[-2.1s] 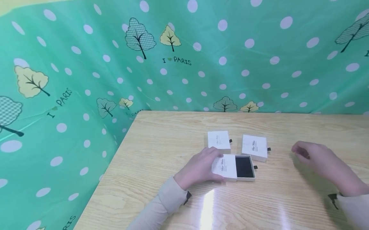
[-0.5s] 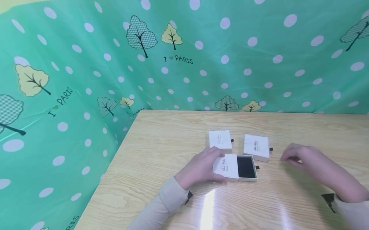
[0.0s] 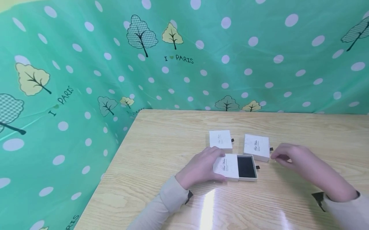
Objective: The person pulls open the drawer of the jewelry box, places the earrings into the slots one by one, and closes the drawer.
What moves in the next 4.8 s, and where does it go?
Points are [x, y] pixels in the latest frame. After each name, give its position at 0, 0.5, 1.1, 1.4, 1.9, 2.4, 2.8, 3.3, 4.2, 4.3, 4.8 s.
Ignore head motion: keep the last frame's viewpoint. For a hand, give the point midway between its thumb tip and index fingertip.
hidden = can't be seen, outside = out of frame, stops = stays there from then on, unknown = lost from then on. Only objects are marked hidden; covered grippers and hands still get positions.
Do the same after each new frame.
right hand: [274, 162] [265, 164] [254, 166] [250, 165] [245, 165] [243, 165] [244, 166] [244, 168] [241, 167] stops

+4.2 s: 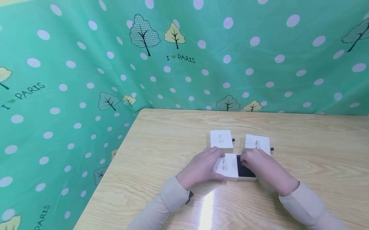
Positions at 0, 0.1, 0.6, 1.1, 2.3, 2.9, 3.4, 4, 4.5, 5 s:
right hand: [241, 167] [241, 167] [241, 165] [248, 159] [296, 160] [306, 162] [305, 164] [306, 159] [302, 161] [296, 161]

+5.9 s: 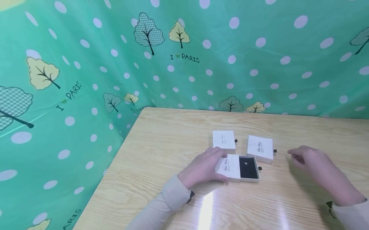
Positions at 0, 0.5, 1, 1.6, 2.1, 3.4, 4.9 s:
right hand: [292, 158] [281, 160] [271, 164] [258, 165] [248, 171] [247, 176] [258, 167]

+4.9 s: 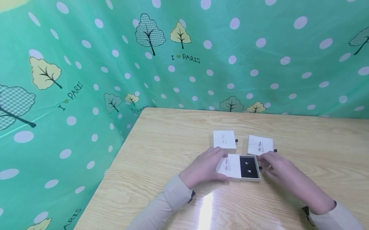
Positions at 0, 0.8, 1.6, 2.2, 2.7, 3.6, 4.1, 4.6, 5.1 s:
white jewelry box with sliding drawer: [236, 167] [234, 167] [233, 167] [231, 166] [229, 166] [228, 168] [226, 168] [224, 167] [222, 167]
left hand: [227, 170] [227, 170] [228, 170] [227, 170] [228, 170] [226, 170] [223, 172] [219, 172] [220, 174]
right hand: [259, 167] [254, 169] [249, 166] [245, 166] [240, 167] [240, 160] [234, 163] [232, 167] [229, 168]

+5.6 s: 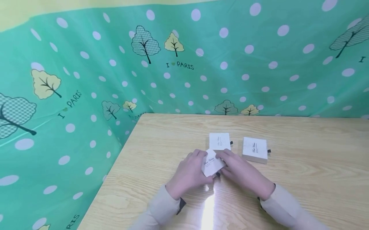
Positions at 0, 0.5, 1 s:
white jewelry box with sliding drawer: [212, 164] [198, 157] [192, 151]
left hand: [208, 168] [194, 161] [189, 154]
right hand: [215, 164] [203, 160] [198, 153]

